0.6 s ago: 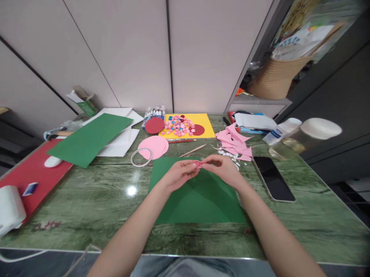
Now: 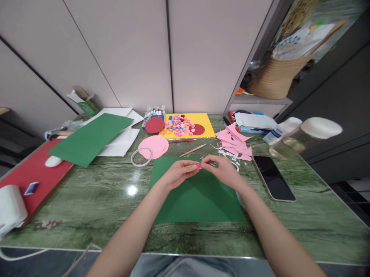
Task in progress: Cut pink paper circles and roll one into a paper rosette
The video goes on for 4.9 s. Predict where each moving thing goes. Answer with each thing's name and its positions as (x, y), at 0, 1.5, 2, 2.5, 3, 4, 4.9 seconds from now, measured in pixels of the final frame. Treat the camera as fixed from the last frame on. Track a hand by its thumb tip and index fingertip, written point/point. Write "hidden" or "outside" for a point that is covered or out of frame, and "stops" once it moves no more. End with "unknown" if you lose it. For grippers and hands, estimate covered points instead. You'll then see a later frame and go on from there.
right hand: (203, 165)/(202, 167) (231, 148)/(229, 142) (207, 167)/(201, 163) (208, 168)/(204, 166) (209, 166)/(205, 165) (206, 167)/(204, 166) (206, 167)/(204, 166)

